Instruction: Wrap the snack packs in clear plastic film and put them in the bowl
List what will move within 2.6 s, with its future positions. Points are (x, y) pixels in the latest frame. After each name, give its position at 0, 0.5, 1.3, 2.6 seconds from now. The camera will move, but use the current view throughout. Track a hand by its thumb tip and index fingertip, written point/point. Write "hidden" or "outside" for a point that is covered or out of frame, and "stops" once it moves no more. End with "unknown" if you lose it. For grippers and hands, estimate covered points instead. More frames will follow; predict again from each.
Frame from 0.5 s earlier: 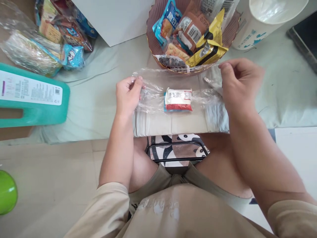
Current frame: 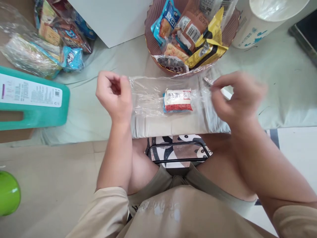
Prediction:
clear plastic film: (171, 95) (172, 97) (177, 101) (166, 113)
left hand: (127, 77)/(126, 85) (151, 106)/(153, 105) (147, 124)/(138, 125) (153, 89)/(149, 96)
right hand: (216, 85)/(209, 83) (201, 102)/(199, 102) (217, 120)/(228, 123) (177, 114)/(169, 92)

